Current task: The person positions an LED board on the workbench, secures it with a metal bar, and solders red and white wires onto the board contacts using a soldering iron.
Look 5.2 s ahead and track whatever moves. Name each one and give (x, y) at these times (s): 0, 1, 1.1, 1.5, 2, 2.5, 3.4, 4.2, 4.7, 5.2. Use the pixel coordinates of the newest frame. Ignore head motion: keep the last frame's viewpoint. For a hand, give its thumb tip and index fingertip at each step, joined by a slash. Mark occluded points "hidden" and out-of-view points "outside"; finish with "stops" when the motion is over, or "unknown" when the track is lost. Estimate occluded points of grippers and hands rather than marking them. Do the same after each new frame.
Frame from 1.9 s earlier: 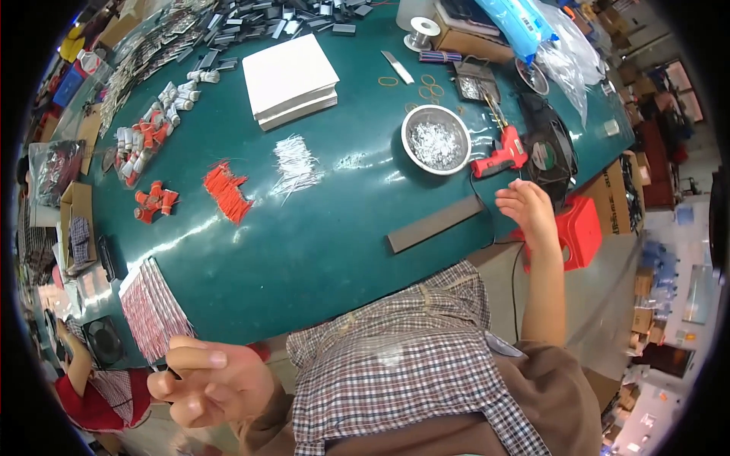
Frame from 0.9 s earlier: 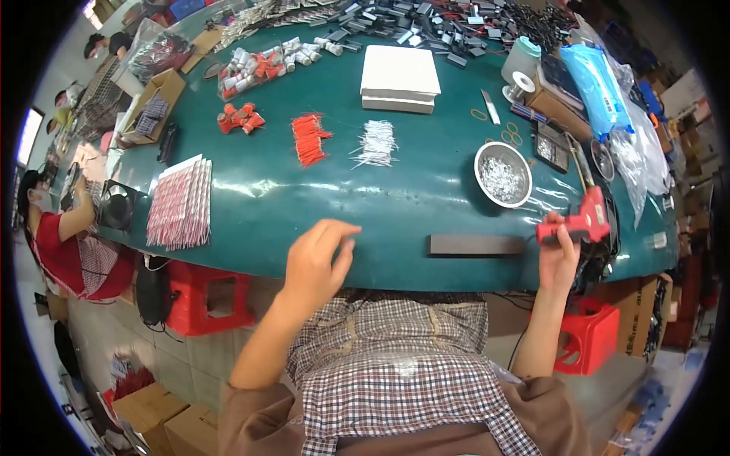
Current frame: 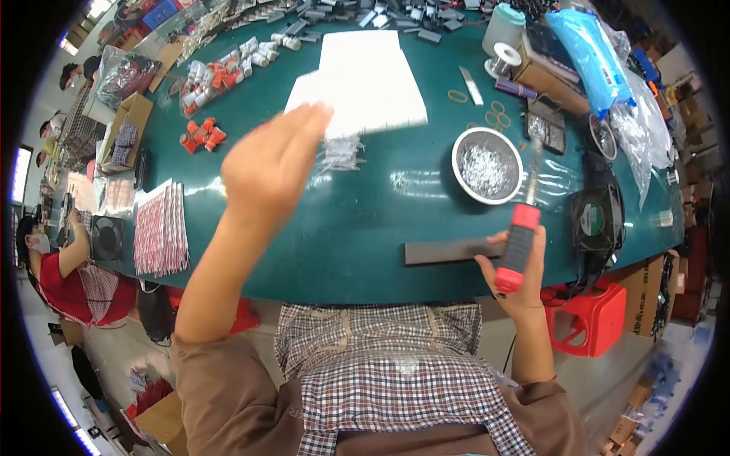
red soldering gun: (521, 234) (480, 234) (478, 235) (526, 238) (516, 278) (501, 301) (677, 312) (409, 214) (422, 225) (442, 227)
white LED board: (359, 100) (411, 247) (411, 248) (408, 253) stops
gray metal bar: (456, 251) (457, 244) (455, 245) (470, 247) stops
small bunch of red wires: hidden hidden hidden hidden (287, 171) (287, 175) (303, 214) (389, 335) (395, 345) (414, 345)
thin silver solder wire: hidden (514, 292) (514, 293) hidden hidden hidden hidden (501, 271) (599, 309) (584, 344)
left hand: (308, 141)/(328, 113) (404, 300)/(412, 262) (405, 300)/(414, 262) (308, 206)/(308, 188) (285, 177)/(278, 174) (284, 176)/(275, 175) (299, 218)/(307, 212) (389, 338)/(396, 333) (399, 343)/(402, 335) (408, 345)/(419, 342)
right hand: (482, 257)/(511, 227) (477, 250)/(483, 222) (477, 251)/(482, 224) (490, 266)/(501, 238) (460, 314)/(486, 278) (446, 327)/(472, 294) (647, 352)/(650, 256) (555, 287)/(569, 248) unknown

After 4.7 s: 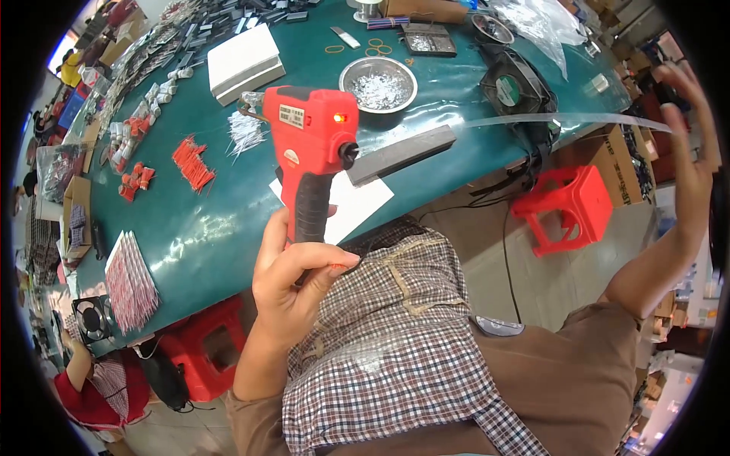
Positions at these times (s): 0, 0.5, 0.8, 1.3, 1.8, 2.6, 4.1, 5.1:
red soldering gun: (308, 129) (333, 127) (421, 164) (472, 149) (383, 214) (425, 170) (443, 215) (448, 221)
small bunch of red wires: (346, 267) (370, 263) (419, 284) (299, 211) (318, 220) (281, 200) stops
thin silver solder wire: (536, 117) (555, 174) (492, 210) hidden hidden hidden hidden hidden
left hand: (351, 265)/(346, 251) (367, 269)/(370, 253) (412, 289)/(420, 274) (300, 222)/(312, 218) (311, 224)/(323, 228) (271, 212)/(268, 197) stops

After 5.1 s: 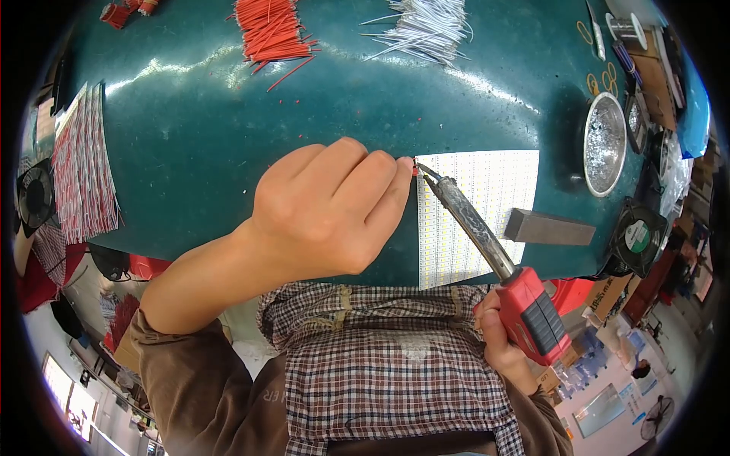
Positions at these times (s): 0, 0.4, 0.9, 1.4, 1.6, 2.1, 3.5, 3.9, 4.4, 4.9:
small bunch of red wires: (414, 170) (413, 168) (406, 168) (406, 167) (406, 167) (408, 166) (399, 171) stops
left hand: (373, 182)/(399, 160) (370, 180)/(398, 158) (374, 191)/(405, 170) (373, 198)/(402, 172) (372, 194)/(402, 170) (374, 195)/(405, 169) (372, 213)/(404, 188) stops
right hand: (471, 315)/(477, 301) (478, 314)/(480, 306) (477, 319)/(480, 312) (472, 320)/(477, 309) (472, 319)/(476, 307) (476, 320)/(480, 310) (474, 324)/(479, 316) (471, 326)/(477, 310) stops

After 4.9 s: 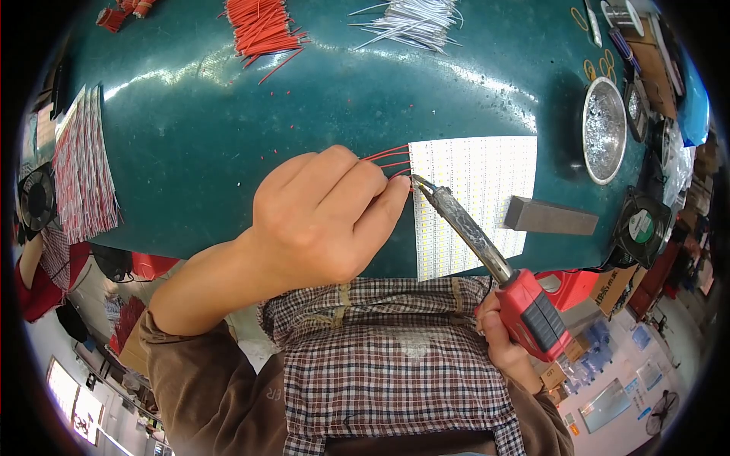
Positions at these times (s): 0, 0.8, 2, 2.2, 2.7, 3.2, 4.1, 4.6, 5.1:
left hand: (369, 203)/(399, 175) (373, 205)/(402, 181) (369, 217)/(400, 191) (368, 215)/(401, 188) (367, 206)/(400, 186) (370, 209)/(402, 187) (367, 210)/(404, 194) stops

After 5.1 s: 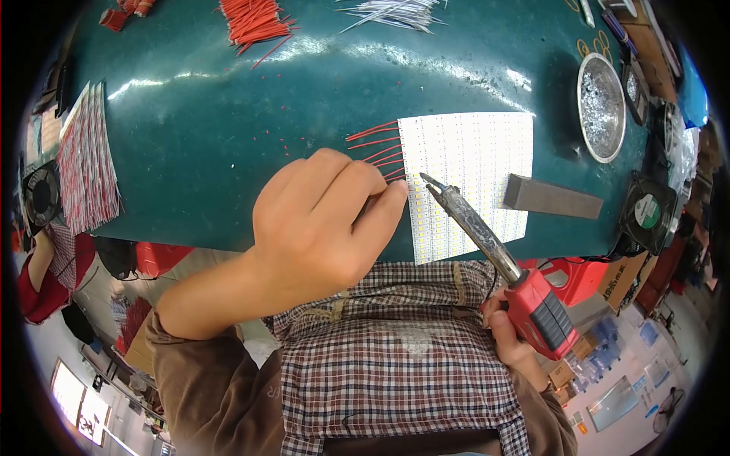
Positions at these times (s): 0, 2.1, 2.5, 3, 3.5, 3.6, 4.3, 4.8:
small bunch of red wires: hidden hidden hidden (266, 37) (259, 46) (254, 41) (406, 210) (404, 202)
left hand: (367, 196)/(399, 177) (364, 199)/(395, 186) (348, 127)/(341, 117) (266, 51)/(250, 42) (251, 60)/(240, 48) (245, 56)/(239, 45) (366, 217)/(388, 200) (368, 204)/(393, 192)

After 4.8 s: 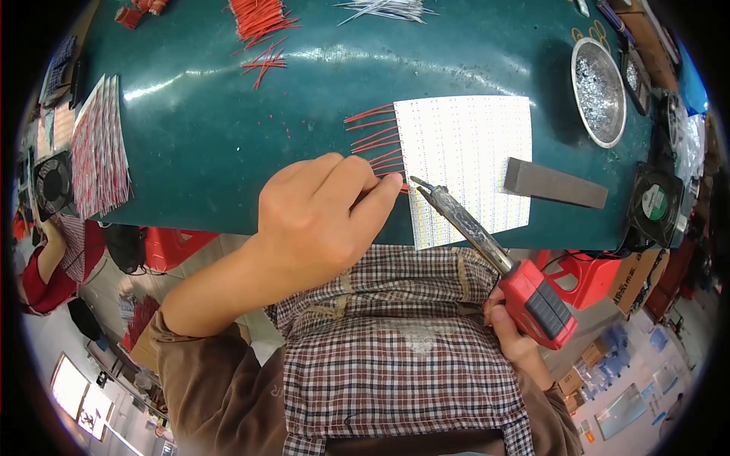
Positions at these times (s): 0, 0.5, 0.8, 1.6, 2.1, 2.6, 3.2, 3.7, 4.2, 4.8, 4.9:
red soldering gun: (532, 298) (529, 295) (537, 298) (534, 303) (533, 303) (532, 303) (527, 302) (538, 304) (546, 303) (533, 305) (532, 305)
left hand: (369, 191)/(393, 177) (372, 190)/(396, 173) (372, 194)/(394, 172) (368, 205)/(399, 183) (372, 201)/(393, 187) (375, 197)/(394, 186) (376, 196)/(393, 187) (375, 196)/(388, 189) (378, 196)/(390, 185) (371, 206)/(397, 193) (373, 206)/(398, 193)

